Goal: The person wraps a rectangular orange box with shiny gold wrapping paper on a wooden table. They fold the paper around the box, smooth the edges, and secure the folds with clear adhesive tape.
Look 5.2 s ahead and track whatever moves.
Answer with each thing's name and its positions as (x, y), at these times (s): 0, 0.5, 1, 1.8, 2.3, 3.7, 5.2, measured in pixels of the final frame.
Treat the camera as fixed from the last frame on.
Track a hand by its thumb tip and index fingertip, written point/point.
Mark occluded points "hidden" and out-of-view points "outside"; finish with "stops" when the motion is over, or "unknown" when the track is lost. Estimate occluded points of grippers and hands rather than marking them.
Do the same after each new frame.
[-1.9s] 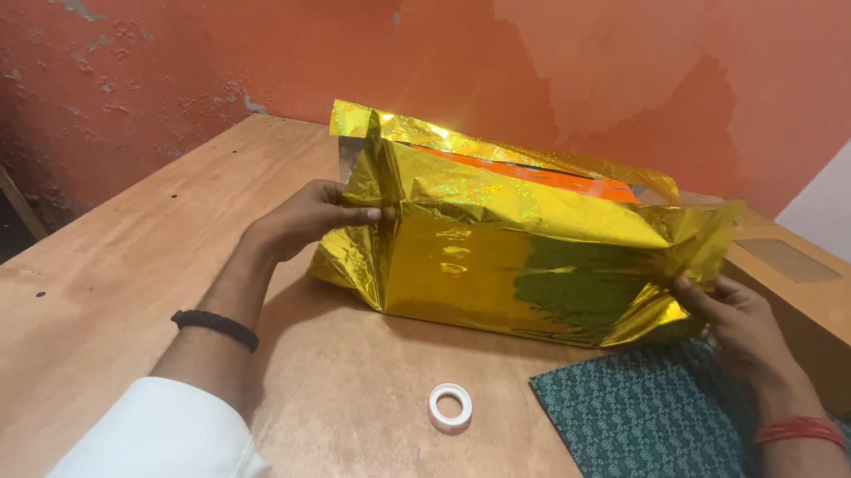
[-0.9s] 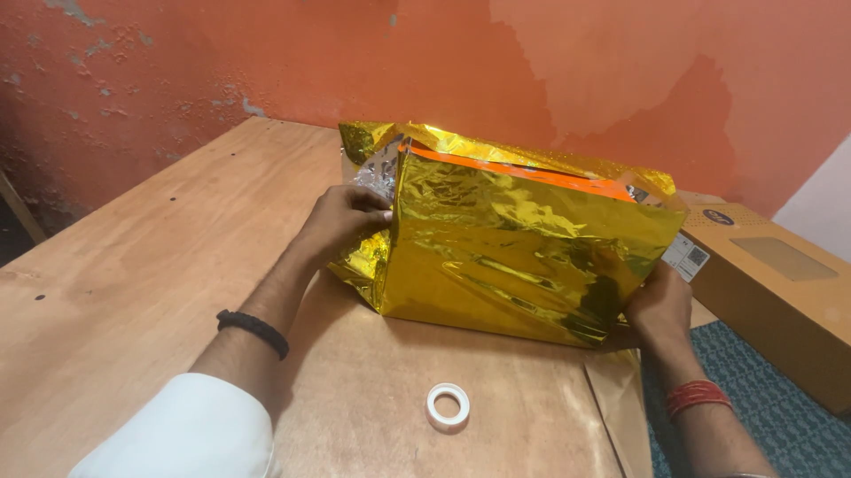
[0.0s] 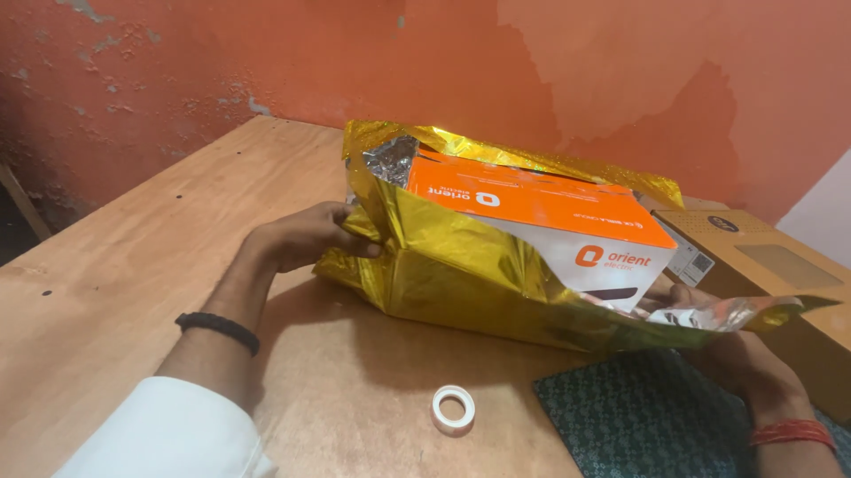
shiny gold wrapping paper: (499, 279) (507, 276) (509, 274) (512, 266) (521, 257) (511, 278) (513, 256)
left hand: (374, 254)/(391, 232) (358, 256)/(382, 235) (357, 271)/(380, 242) (358, 269)/(372, 241) (361, 289)/(379, 263) (355, 242)/(376, 222) (334, 199)/(343, 194)
right hand: (676, 308)/(661, 308) (700, 304)/(675, 309) (674, 334)/(663, 311) (674, 307)/(661, 281) (627, 333)/(630, 310) (709, 261)/(698, 260) (718, 254)/(712, 244)

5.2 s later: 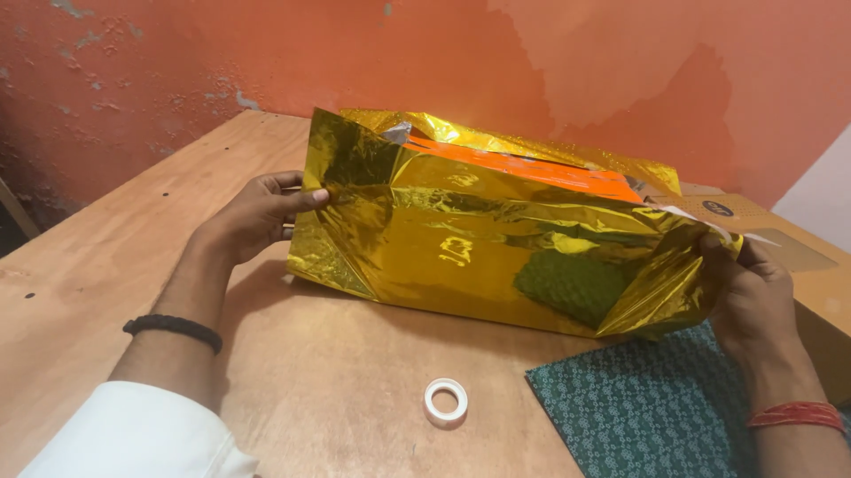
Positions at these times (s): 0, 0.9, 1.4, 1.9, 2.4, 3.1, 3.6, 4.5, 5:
shiny gold wrapping paper: (505, 247) (504, 239) (505, 238) (506, 238) (493, 231) (515, 240) (510, 247) (506, 255) (507, 247)
left hand: (323, 193)/(332, 188) (336, 154)/(335, 169) (346, 180)/(336, 198) (500, 175)/(499, 140) (591, 275)/(552, 205) (568, 275)/(545, 126) (488, 226)/(480, 180) (507, 217)/(467, 200) (495, 177)/(474, 151)
right hand: (711, 240)/(705, 230) (700, 224)/(701, 224) (680, 234)/(680, 236) (680, 229)/(678, 229) (695, 223)/(697, 230) (568, 204)/(571, 167) (529, 242)/(558, 184) (537, 248)/(560, 198) (528, 248)/(558, 184)

